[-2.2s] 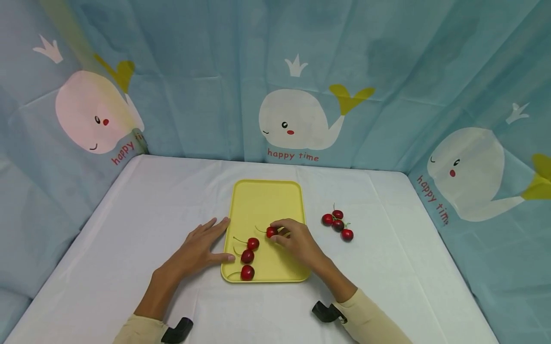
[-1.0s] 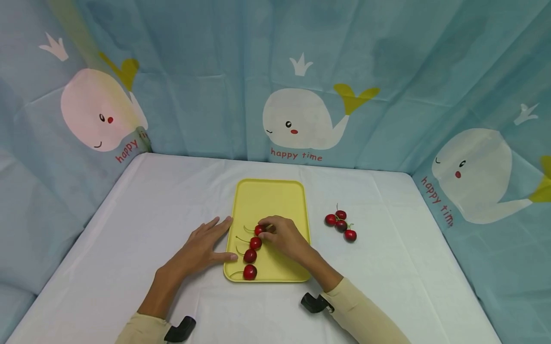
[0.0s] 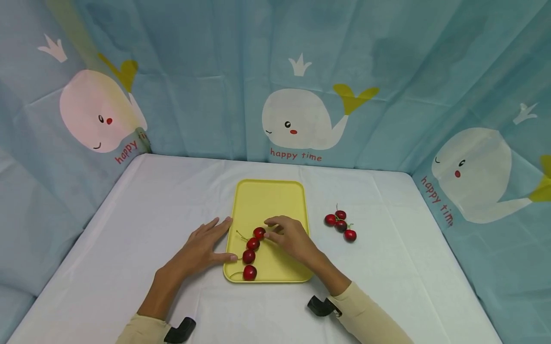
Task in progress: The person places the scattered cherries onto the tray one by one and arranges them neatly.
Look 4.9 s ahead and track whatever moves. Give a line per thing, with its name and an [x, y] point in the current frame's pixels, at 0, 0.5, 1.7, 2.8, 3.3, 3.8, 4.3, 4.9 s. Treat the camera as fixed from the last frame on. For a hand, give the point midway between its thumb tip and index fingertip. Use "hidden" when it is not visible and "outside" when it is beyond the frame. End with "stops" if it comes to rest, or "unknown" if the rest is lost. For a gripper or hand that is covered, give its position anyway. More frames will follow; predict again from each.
red cherry with stem: [350, 235] [350, 235] hidden [351, 234] [353, 233] [347, 229] [334, 228] [315, 230]
right hand: [258, 231] [272, 230] [319, 229] [346, 235] [348, 234] [342, 231] [328, 230] [308, 233]

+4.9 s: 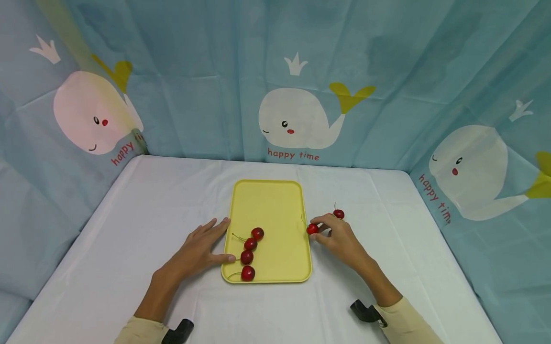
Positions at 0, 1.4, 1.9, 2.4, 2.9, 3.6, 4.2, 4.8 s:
red cherry with stem: [313, 229] [293, 233] stops
right hand: [306, 232] [285, 235] [284, 235] [286, 233] [296, 229] [319, 224] [332, 224] [334, 224]

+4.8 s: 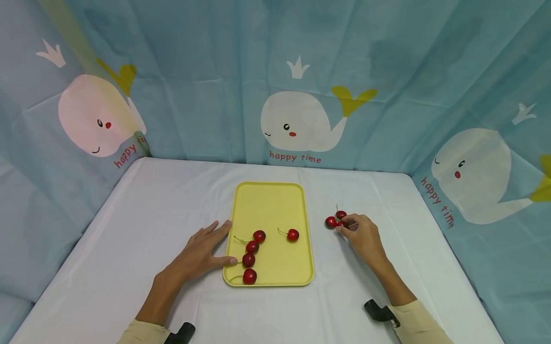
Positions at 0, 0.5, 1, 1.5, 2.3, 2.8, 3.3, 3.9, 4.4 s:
dark red cherry with stem: [342, 226] [344, 226] [348, 220] [343, 218] [325, 226] [314, 231] [304, 236] [293, 243] [293, 245]
right hand: [336, 227] [339, 226] [342, 220] [337, 218] [319, 227] [308, 234] [298, 239] [287, 247] [286, 248]

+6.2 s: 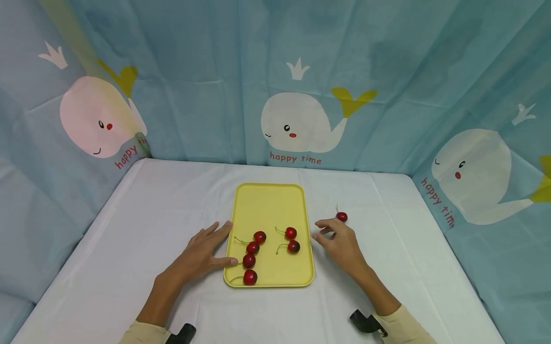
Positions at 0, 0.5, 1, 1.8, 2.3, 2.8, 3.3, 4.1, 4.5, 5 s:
red cherry with stem: [332, 223] [332, 223] [332, 224] [332, 229] [336, 227] [335, 230] [326, 236] [311, 247] [306, 251] [301, 256]
right hand: [310, 233] [319, 228] [323, 227] [323, 231] [328, 229] [328, 231] [320, 240] [305, 251] [299, 255] [293, 260]

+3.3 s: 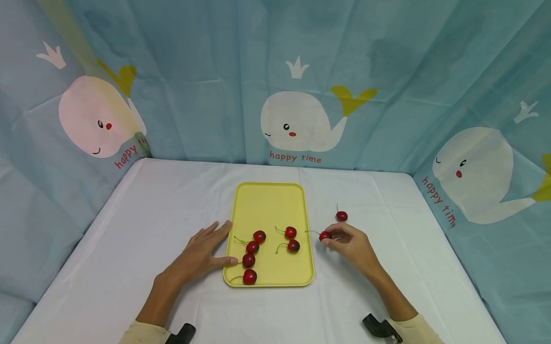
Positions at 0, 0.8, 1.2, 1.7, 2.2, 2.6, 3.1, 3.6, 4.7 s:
red cherry with stem: [325, 236] [311, 247] [305, 251] [300, 255] stops
right hand: [320, 239] [304, 251] [299, 255] [292, 260] [290, 263] [291, 260] [300, 249] [315, 231] [336, 214]

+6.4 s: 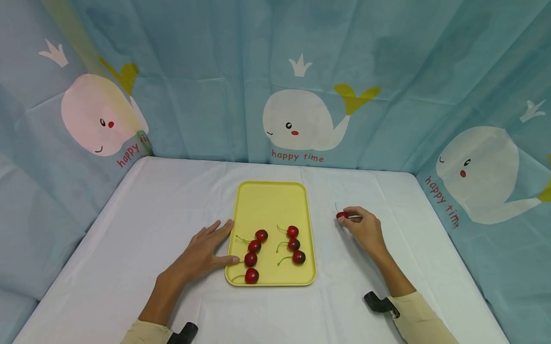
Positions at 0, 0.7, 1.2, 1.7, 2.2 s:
red cherry with stem: [342, 217] [334, 224] [324, 232] [314, 244] [309, 257]
right hand: [338, 217] [329, 225] [318, 235] [309, 246] [303, 261]

